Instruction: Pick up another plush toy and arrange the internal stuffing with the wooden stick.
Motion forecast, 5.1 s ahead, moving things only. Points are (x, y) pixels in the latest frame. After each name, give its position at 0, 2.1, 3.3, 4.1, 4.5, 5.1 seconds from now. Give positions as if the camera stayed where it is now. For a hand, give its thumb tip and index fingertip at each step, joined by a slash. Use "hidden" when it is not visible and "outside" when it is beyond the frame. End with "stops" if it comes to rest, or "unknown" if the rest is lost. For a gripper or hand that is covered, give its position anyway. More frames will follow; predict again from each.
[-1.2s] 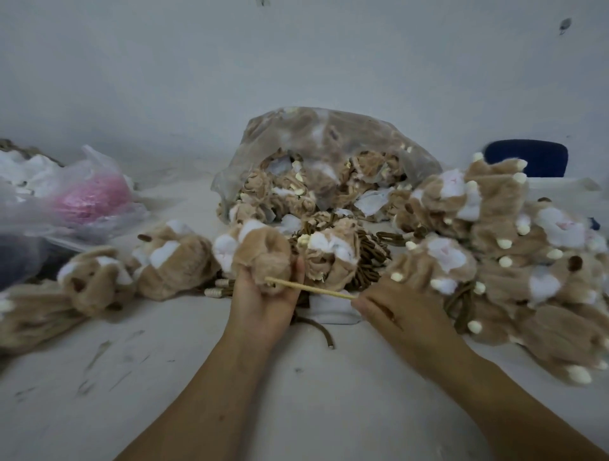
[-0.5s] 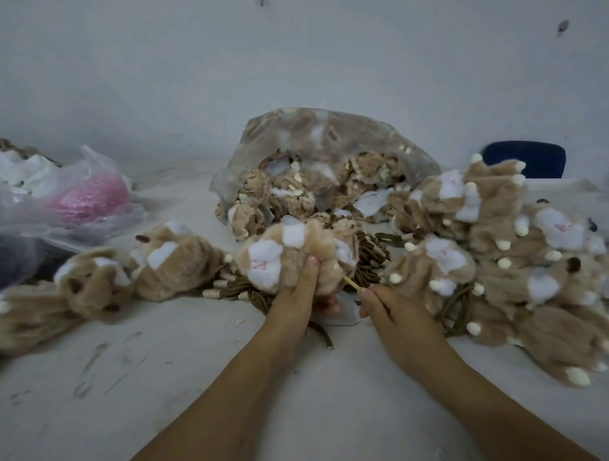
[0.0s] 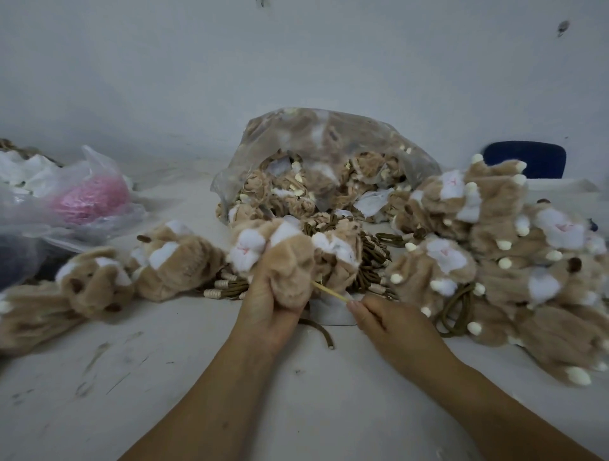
brown and white plush toy: (281, 261) (319, 279) (324, 275) (330, 295) (325, 294) (338, 300)
thin wooden stick: (331, 292) hidden (355, 275) hidden hidden hidden
left hand: (295, 253)/(303, 244) (263, 261)/(282, 266) (297, 244)/(307, 247) (297, 243)/(330, 267) (297, 245)/(326, 263) (317, 250)/(348, 270)
right hand: (355, 305)/(365, 321) (355, 300)/(382, 324) (363, 286)/(378, 314) (359, 290)/(375, 318) (360, 290)/(366, 316) (350, 291)/(362, 325)

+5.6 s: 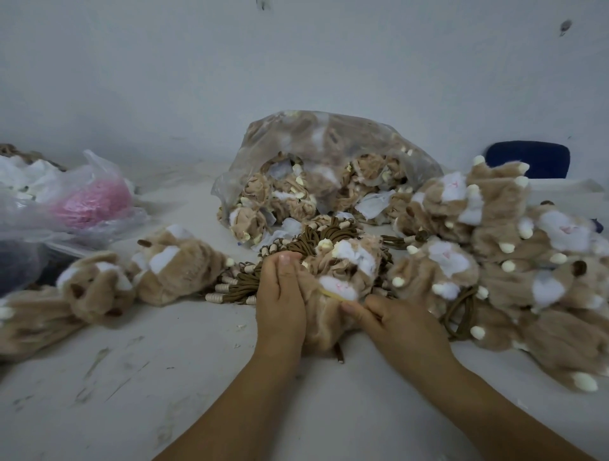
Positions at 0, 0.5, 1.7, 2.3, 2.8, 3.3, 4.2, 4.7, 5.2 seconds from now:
brown and white plush toy: (324, 309) (325, 300) (310, 301) (322, 295) (310, 267) (306, 271) (325, 259) (324, 276) (316, 273)
thin wooden stick: (333, 296) hidden (332, 304) (338, 290) (338, 282) (334, 284) hidden hidden hidden
left hand: (281, 256)/(302, 258) (279, 250)/(336, 276) (251, 248)/(296, 243) (298, 256)/(318, 266) (288, 248)/(287, 222) (279, 252)/(286, 238) (302, 250)/(289, 225) (280, 255)/(314, 250) (295, 253)/(296, 250)
right hand: (352, 309)/(379, 327) (350, 305)/(363, 335) (347, 313)/(376, 335) (353, 302)/(384, 327) (352, 295)/(369, 333) (355, 299)/(384, 330) (352, 305)/(372, 331) (349, 311)/(377, 338) (346, 307)/(377, 335)

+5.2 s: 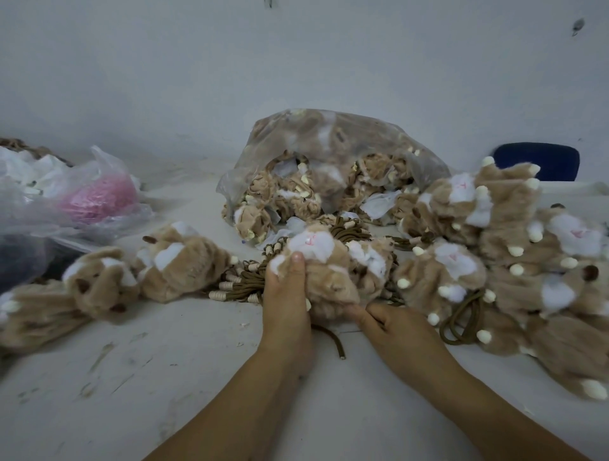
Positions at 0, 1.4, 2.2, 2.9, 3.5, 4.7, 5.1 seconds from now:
brown and white plush toy: (321, 273) (338, 290) (340, 287) (324, 288) (320, 287) (317, 287) (329, 288)
left hand: (300, 252)/(300, 250) (317, 261)/(341, 268) (321, 256)/(333, 260) (283, 255)/(314, 262) (276, 260)/(292, 263) (275, 251)/(305, 259) (296, 257)/(325, 261)
right hand: (350, 308)/(382, 337) (346, 311)/(363, 338) (351, 312)/(366, 341) (346, 321)/(369, 343) (344, 321)/(365, 345) (348, 320)/(377, 344) (346, 317)/(372, 336)

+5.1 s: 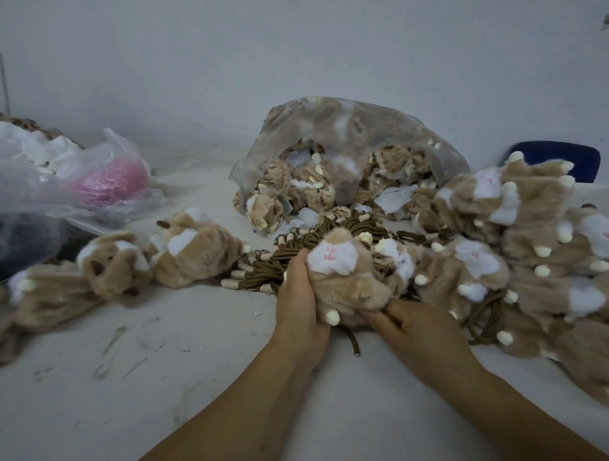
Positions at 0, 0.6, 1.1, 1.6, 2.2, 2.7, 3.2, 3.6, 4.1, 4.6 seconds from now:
brown and white plush toy: (344, 280) (350, 287) (359, 295) (360, 297) (353, 263) (341, 273) (357, 275) (362, 287) (353, 279) (356, 284)
left hand: (312, 248)/(341, 253) (319, 253)/(342, 261) (328, 265)/(352, 277) (334, 267)/(358, 276) (319, 252)/(344, 251) (317, 245)/(331, 245) (328, 252)/(341, 256) (356, 259)/(344, 257) (344, 247)/(329, 252) (331, 243)/(356, 253)
right hand: (363, 311)/(387, 331) (356, 308)/(373, 324) (358, 313)/(374, 323) (369, 312)/(380, 321) (391, 284)/(412, 320) (393, 298)/(406, 312) (394, 290)/(422, 323) (390, 296)/(421, 323) (390, 295)/(417, 324) (383, 295)/(395, 325)

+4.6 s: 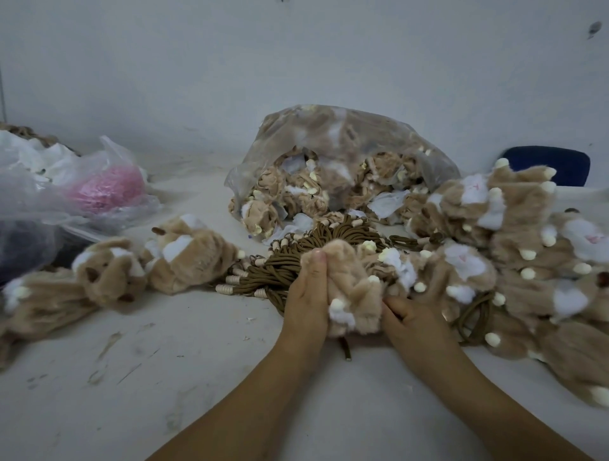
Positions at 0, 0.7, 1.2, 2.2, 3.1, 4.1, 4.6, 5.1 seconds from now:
brown and white plush toy: (347, 288) (365, 304) (363, 312) (352, 301) (353, 312) (314, 271) (345, 289) (368, 295)
thin wooden stick: hidden hidden hidden (370, 282) hidden (380, 287) (422, 298) (470, 311)
left hand: (322, 248)/(347, 258) (360, 262)/(375, 289) (339, 261)/(360, 289) (345, 266)/(340, 273) (328, 256)/(351, 269) (291, 248)/(286, 240) (337, 267)/(348, 276) (380, 282)/(372, 259)
right hand: (374, 299)/(386, 328) (367, 312)/(364, 328) (376, 310)/(391, 330) (389, 296)/(406, 324) (385, 296)/(405, 323) (406, 286)/(413, 323) (387, 293)/(388, 288) (386, 286)/(387, 283)

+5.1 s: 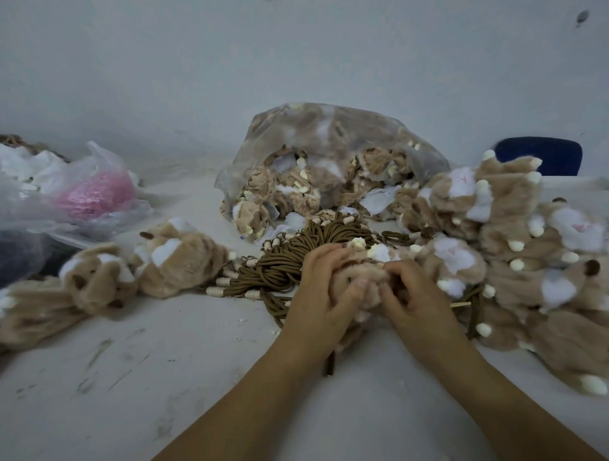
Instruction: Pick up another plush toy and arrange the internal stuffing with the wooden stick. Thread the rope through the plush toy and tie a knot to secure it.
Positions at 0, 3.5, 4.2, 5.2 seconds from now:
brown and white plush toy: (357, 293) (313, 312) (348, 322) (347, 321)
thin wooden stick: (459, 304) (380, 327) stops
brown rope with beige bead: (330, 363) (398, 319) (398, 332) (391, 291)
left hand: (367, 279)/(360, 256) (313, 257)/(321, 267) (345, 295)/(348, 297) (356, 272)/(356, 278)
right hand: (376, 283)/(376, 280) (385, 253)/(385, 267) (380, 267)/(368, 260) (357, 283)/(365, 275)

